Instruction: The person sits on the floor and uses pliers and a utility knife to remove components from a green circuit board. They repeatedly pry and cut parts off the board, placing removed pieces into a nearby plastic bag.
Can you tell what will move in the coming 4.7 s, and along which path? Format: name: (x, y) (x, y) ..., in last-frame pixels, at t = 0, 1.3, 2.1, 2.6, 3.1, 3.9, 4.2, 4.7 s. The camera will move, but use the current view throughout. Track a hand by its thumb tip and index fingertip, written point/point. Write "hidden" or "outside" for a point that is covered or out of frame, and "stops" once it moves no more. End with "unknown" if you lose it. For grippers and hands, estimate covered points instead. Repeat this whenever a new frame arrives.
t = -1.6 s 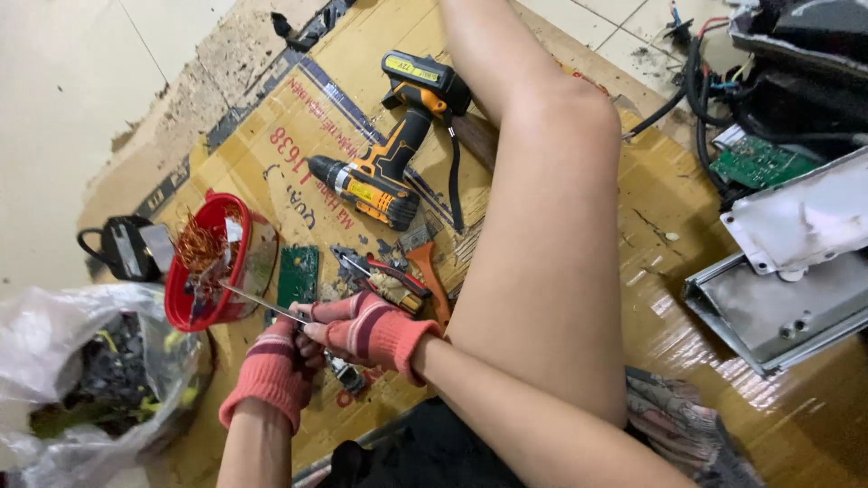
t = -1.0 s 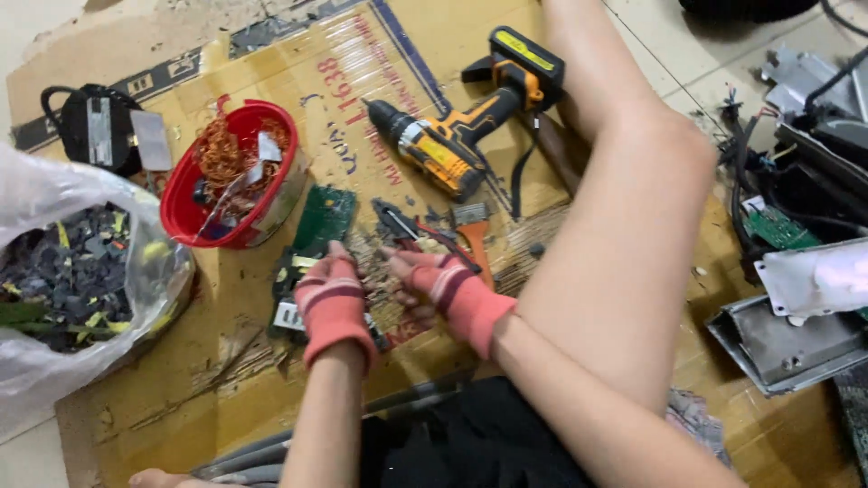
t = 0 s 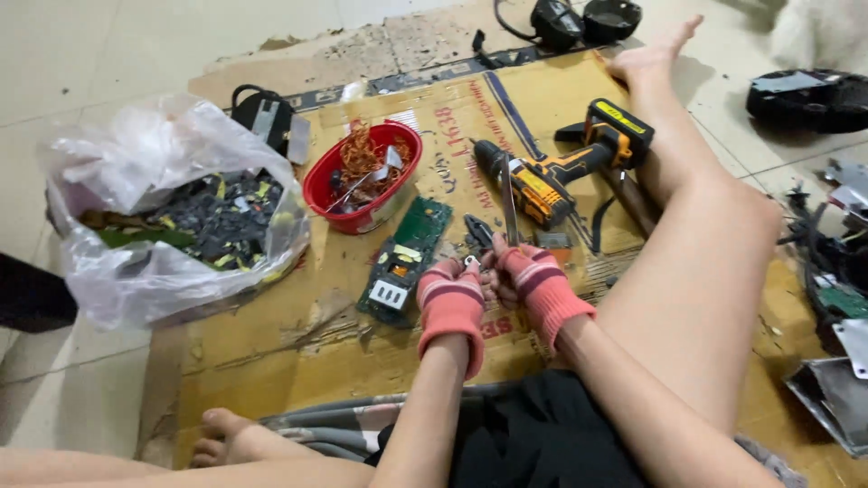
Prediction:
knife with yellow handle: (511, 230) (509, 236) (469, 252) (477, 260) (477, 261) (472, 257) (466, 254) (493, 251)
small dark electronic component: (471, 262) (469, 252) (452, 247) (466, 259) hidden hidden hidden hidden
left hand: (483, 244)/(469, 237) (466, 254)/(465, 241) (462, 240)/(458, 225) (439, 223)/(460, 252) (449, 224)/(464, 253) (461, 226)/(468, 253) stops
right hand: (495, 245)/(499, 253) (519, 213)/(480, 222) (478, 263)/(473, 233) (487, 264)/(476, 233) (476, 271)/(476, 239) (474, 273)/(480, 242) (472, 271)/(470, 242) (497, 254)/(490, 228)

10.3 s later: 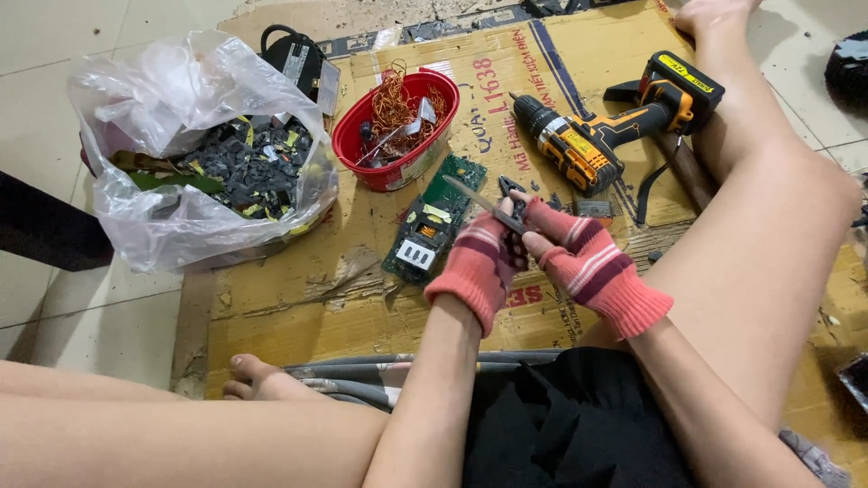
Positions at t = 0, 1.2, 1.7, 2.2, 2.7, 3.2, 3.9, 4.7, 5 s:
knife with yellow handle: (510, 222) (521, 213) (531, 198) (565, 193) (548, 198) (552, 195) (552, 198) (552, 192) (571, 190)
clear plastic bag of scraps: (205, 153) (205, 153) (205, 153) (205, 153) (205, 153) (205, 153) (223, 156) (207, 156) (222, 157)
left hand: (509, 206)/(515, 217) (505, 193)/(511, 203) (506, 194)/(511, 210) (436, 196)/(453, 208) (327, 169)/(310, 169) (385, 185)/(383, 187) (271, 186)/(262, 189) (247, 191)/(234, 219) (276, 169)/(285, 172)
right hand: (516, 231)/(512, 197) (536, 234)/(515, 199) (536, 208)/(535, 178) (567, 194)/(573, 196) (553, 205)/(557, 206) (558, 196)/(563, 199) (556, 198)/(563, 201) (555, 197)/(563, 201) (560, 189)/(575, 199)

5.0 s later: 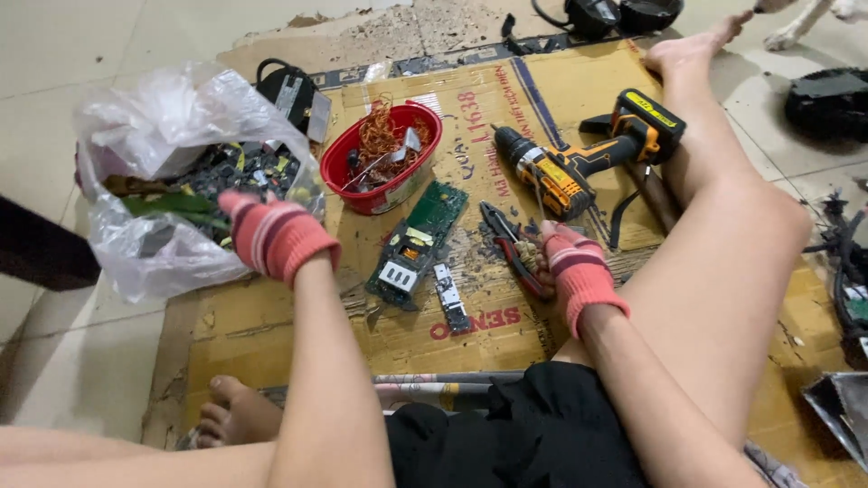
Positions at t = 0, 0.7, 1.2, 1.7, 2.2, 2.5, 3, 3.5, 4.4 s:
knife with yellow handle: (542, 221) (545, 226) (575, 214) (539, 230) (525, 233) (541, 233) stops
screwdriver with beige handle: (529, 252) (529, 252) (529, 252) (529, 252) (529, 252) (524, 253) (515, 255) (488, 252) (462, 279)
green circuit board: (418, 244) (418, 244) (418, 244) (413, 240) (412, 240) (418, 240) (435, 241) (453, 239) (416, 235)
left hand: (254, 201)/(262, 204) (364, 167)/(359, 158) (391, 213)/(392, 210) (433, 262)/(391, 246) (427, 263)/(383, 242) (428, 262)/(383, 237) (437, 256)/(389, 247) (444, 261)/(393, 250) (431, 262)/(381, 246)
right hand: (532, 221)/(548, 229) (535, 234)/(535, 241) (560, 224)/(564, 215) (547, 244)/(573, 222) (522, 257)/(538, 243) (506, 264)/(518, 257) (514, 252)/(516, 251) (490, 271)/(487, 245) (444, 314)/(465, 288)

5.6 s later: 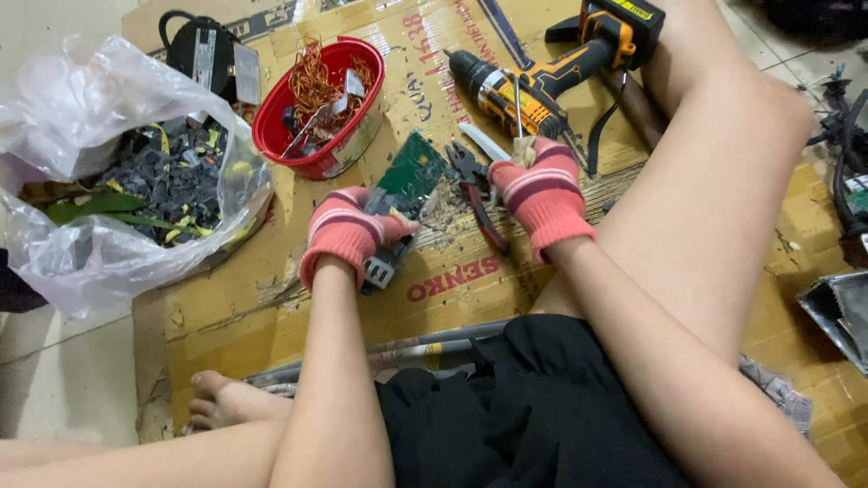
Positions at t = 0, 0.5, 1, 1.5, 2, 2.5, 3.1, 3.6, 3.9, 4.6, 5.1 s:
screwdriver with beige handle: (522, 144) (500, 171) (435, 171) (484, 217) (450, 223) (449, 221) (434, 212) (424, 220) (426, 215) (478, 194) (461, 192)
green circuit board: (397, 207) (407, 208) (409, 188) (411, 197) (411, 201) (414, 202) (413, 199) (408, 200) (411, 197) stops
left hand: (412, 229)/(382, 205) (418, 234)/(386, 201) (431, 236)/(399, 201) (429, 242)/(397, 204) (425, 243)/(395, 201) (423, 239)/(395, 200) (428, 240)/(395, 207) (429, 237)/(394, 208) (432, 230)/(393, 208) (436, 209)/(394, 189) (432, 186)/(398, 181)
right hand: (496, 169)/(506, 155) (499, 188)/(505, 171) (416, 195)/(428, 188) (486, 237)/(487, 217) (466, 230)/(455, 226) (456, 231)/(450, 224) (445, 225)/(437, 216) (427, 236)/(431, 229) (427, 223)/(435, 221) (473, 197)/(485, 193) (452, 198)/(465, 194)

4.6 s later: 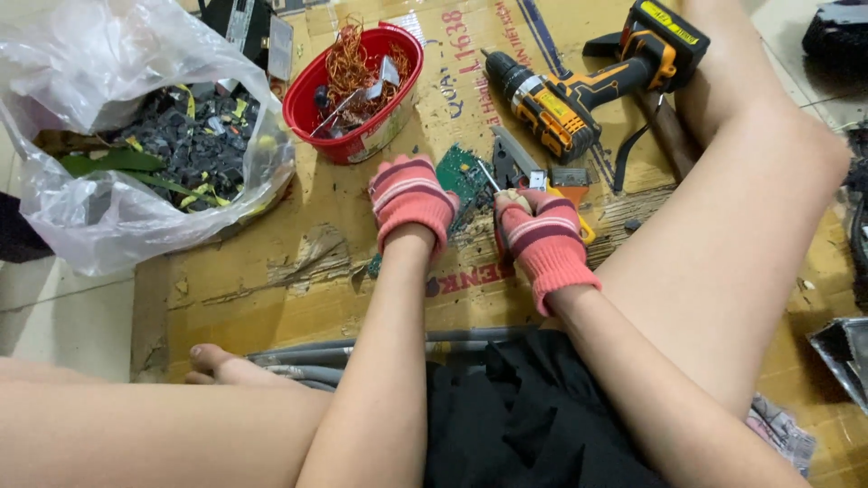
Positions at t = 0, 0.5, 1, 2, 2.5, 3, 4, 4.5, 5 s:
screwdriver with beige handle: (503, 197) (488, 193) (493, 192) (479, 194) (466, 204) (511, 202) (478, 242) (466, 243) (471, 234)
green circuit board: (445, 201) (440, 197) (444, 198) (427, 218) (427, 218) (437, 202) (432, 205) (432, 203) (436, 209)
left hand: (460, 207)/(419, 182) (458, 184)/(423, 175) (447, 169)/(422, 172) (382, 129)/(376, 141) (208, 87)/(197, 95) (388, 189)/(373, 185) (392, 216)/(374, 206) (400, 219)/(380, 206) (407, 225)/(387, 209)
right hand: (499, 199)/(508, 197) (479, 197)/(490, 195) (484, 195)/(490, 196) (486, 196)/(478, 203) (472, 207)/(473, 207) (510, 207)/(514, 197) (494, 253)/(482, 242) (471, 249)/(467, 246) (477, 239)/(470, 230)

